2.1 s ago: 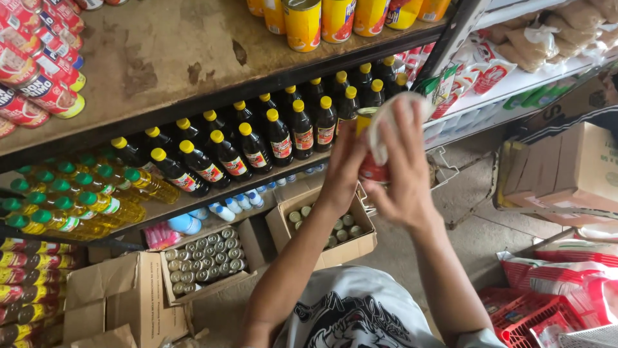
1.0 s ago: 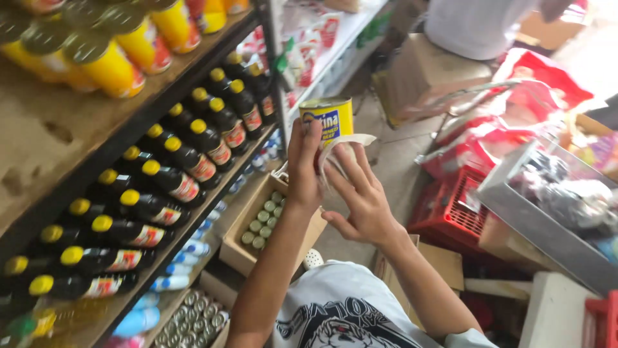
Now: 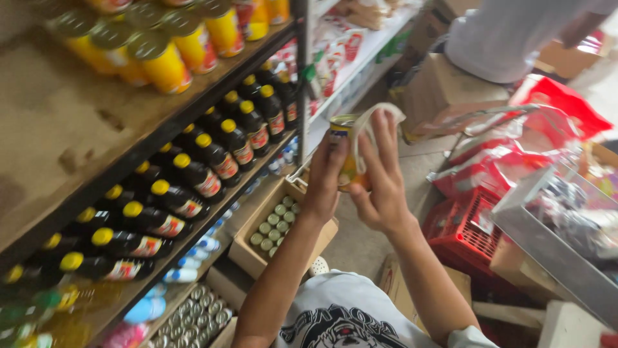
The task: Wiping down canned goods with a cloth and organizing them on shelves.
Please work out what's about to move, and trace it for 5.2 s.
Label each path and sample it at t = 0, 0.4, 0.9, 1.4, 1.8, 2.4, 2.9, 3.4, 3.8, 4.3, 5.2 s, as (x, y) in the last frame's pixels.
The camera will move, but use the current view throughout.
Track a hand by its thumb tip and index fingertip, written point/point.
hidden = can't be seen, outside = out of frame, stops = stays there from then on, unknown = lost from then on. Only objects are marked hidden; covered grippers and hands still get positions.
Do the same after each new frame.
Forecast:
yellow Argentina can: (348, 153) (276, 151) (253, 166) (252, 155) (258, 161) (258, 163) (269, 173) (266, 161) (263, 162) (249, 150) (251, 146)
small white cloth: (374, 128) (290, 136) (250, 141) (264, 156) (274, 157) (272, 158) (271, 140) (276, 145) (277, 140) (268, 172) (265, 172)
left hand: (348, 135)/(354, 119) (267, 141)/(276, 125) (238, 157)/(248, 133) (234, 154)/(251, 132) (244, 156)/(259, 139) (241, 157)/(261, 143) (251, 157)/(270, 139) (254, 151)/(270, 132) (261, 152)/(260, 121) (213, 153)/(247, 134) (226, 161)/(252, 137)
right hand: (352, 191)/(358, 132) (291, 200)/(276, 145) (260, 210)/(238, 151) (266, 232)/(248, 175) (272, 237)/(259, 176) (274, 235)/(255, 172) (278, 209)/(259, 151) (280, 217)/(262, 159) (276, 219)/(262, 157) (273, 242)/(255, 194) (267, 236)/(251, 195)

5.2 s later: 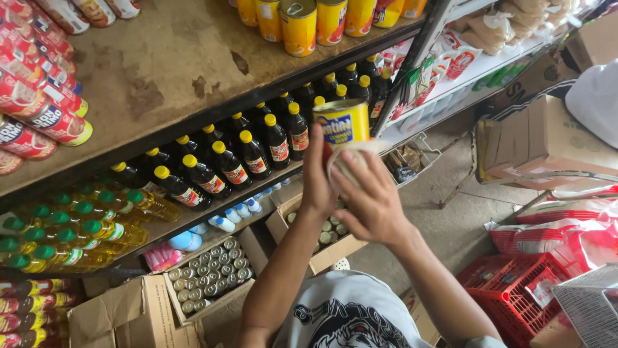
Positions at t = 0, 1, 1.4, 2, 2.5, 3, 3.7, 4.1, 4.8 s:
yellow Argentina can: (343, 130) (339, 147) (341, 142) (340, 138) (344, 137) (358, 148) (365, 152) (364, 158) (361, 150)
small white cloth: (351, 158) (361, 116) (364, 131) (354, 153) (352, 165) (391, 140) (361, 139) (368, 135) (381, 138)
left hand: (318, 136)/(344, 122) (327, 134)/(356, 116) (337, 133)/(346, 116) (322, 132)/(335, 117) (323, 131)/(335, 113) (368, 177)/(360, 117) (382, 166)/(371, 122) (378, 169)/(367, 127) (376, 162)/(367, 118)
right hand: (332, 216)/(331, 174) (343, 184)/(343, 122) (340, 193)/(344, 139) (331, 218)/(336, 169) (330, 225)/(333, 180) (403, 163)/(396, 150) (379, 140)/(369, 146) (380, 137)/(377, 138) (385, 138)/(387, 138)

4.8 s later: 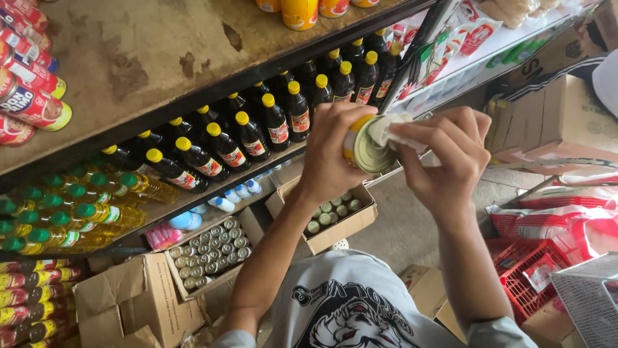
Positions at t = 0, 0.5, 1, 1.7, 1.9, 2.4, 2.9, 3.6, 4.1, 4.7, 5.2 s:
yellow Argentina can: (368, 143) (373, 139) (374, 143) (379, 146) (369, 140) (387, 151) (380, 147) (387, 151) (376, 140) (341, 128) (364, 128)
small white cloth: (391, 131) (389, 142) (393, 139) (405, 125) (402, 144) (414, 130) (415, 147) (411, 130) (383, 143) (367, 130) (363, 141)
left hand: (383, 156)/(376, 109) (385, 144)/(377, 105) (388, 147)/(380, 107) (400, 155)/(393, 110) (390, 155)/(375, 107) (400, 168)/(397, 118) (388, 168)/(387, 114) (399, 167)/(399, 120) (381, 155)/(381, 111) (324, 112)/(359, 116) (342, 110)/(386, 122)
right hand: (396, 131)/(397, 132) (386, 150)/(385, 150) (392, 147)/(393, 142) (398, 134)/(390, 138) (401, 153)/(391, 153) (425, 132)/(401, 140) (418, 154)/(398, 161) (416, 139)/(400, 138) (376, 164)/(362, 168) (373, 144)/(366, 140) (369, 145)/(359, 149)

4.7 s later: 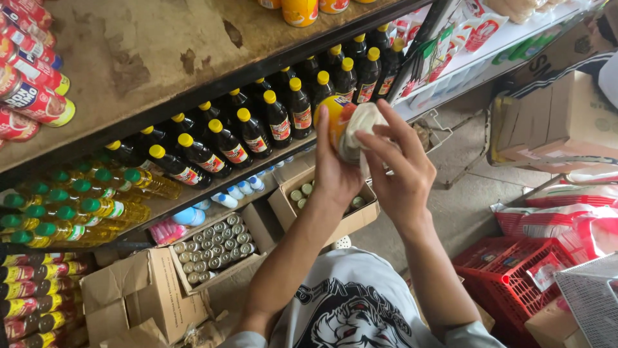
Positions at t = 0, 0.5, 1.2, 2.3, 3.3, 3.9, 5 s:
yellow Argentina can: (339, 124) (362, 124) (341, 113) (362, 155) (292, 169) (298, 126) outside
small white cloth: (362, 126) (358, 136) (352, 129) (367, 186) (291, 200) (284, 157) (396, 97)
left hand: (322, 107)/(357, 112) (339, 105)/(385, 118) (324, 93)/(356, 100) (344, 131)/(376, 148) (282, 148)/(319, 153) (273, 110)/(316, 115) outside
right hand: (368, 139)/(361, 135) (363, 141)/(353, 145) (357, 139)/(346, 146) (376, 192)/(363, 193) (310, 200)/(300, 203) (297, 163)/(283, 171) (397, 111)/(399, 97)

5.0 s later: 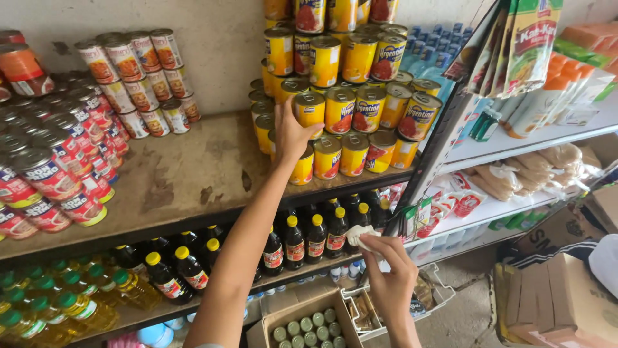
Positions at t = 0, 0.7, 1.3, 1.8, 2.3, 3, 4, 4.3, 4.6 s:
yellow Argentina can: (310, 114) (307, 106) (305, 104) (305, 102) hidden hidden hidden hidden hidden
small white cloth: (360, 236) (361, 241) (364, 249) (380, 251) (306, 289) (331, 317) (340, 344) (338, 336) (340, 331)
yellow Argentina can: hidden hidden hidden hidden hidden hidden (319, 338) (316, 328) (313, 312)
left hand: (321, 125)/(293, 95) (316, 118)/(293, 92) (312, 114)/(286, 91) (383, 294)/(383, 273) (298, 297)/(296, 286) (313, 319)/(315, 308) outside/(320, 341) (305, 335)/(319, 334) (313, 324)/(317, 302)
right hand: (361, 248)/(361, 237) (366, 253)/(361, 244) (368, 260)/(364, 251) (396, 243)/(389, 229) (320, 288)/(313, 278) (326, 320)/(334, 305) (342, 347)/(344, 339) (340, 341)/(342, 333) (341, 333)/(346, 324)

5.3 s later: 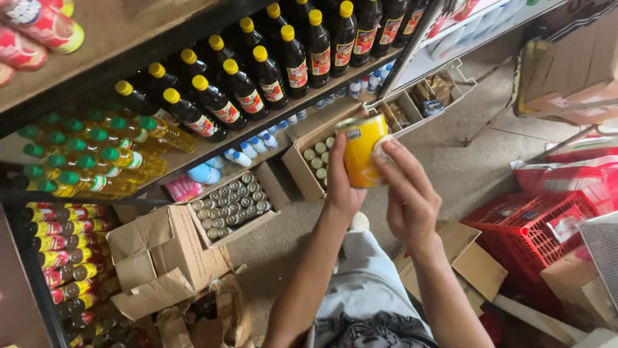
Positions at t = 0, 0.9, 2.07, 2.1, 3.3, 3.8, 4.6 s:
small white cloth: (382, 148) (421, 75) (428, 83) (415, 97) (466, 44) (406, 96) (396, 96)
yellow Argentina can: (363, 151) (390, 96) (416, 73) (414, 72) (418, 78) (423, 68) (400, 87)
left hand: (337, 131)/(360, 118) (367, 61)/(393, 56) (392, 54)/(411, 33) (390, 53)/(407, 30) (388, 67)/(408, 52) (411, 67)/(423, 46) (377, 69)/(401, 59)
right hand: (392, 176)/(376, 164) (392, 174)/(409, 93) (429, 173)/(417, 102) (420, 185)/(406, 119) (438, 146)/(422, 69) (418, 182)/(388, 123) (421, 175)/(387, 107)

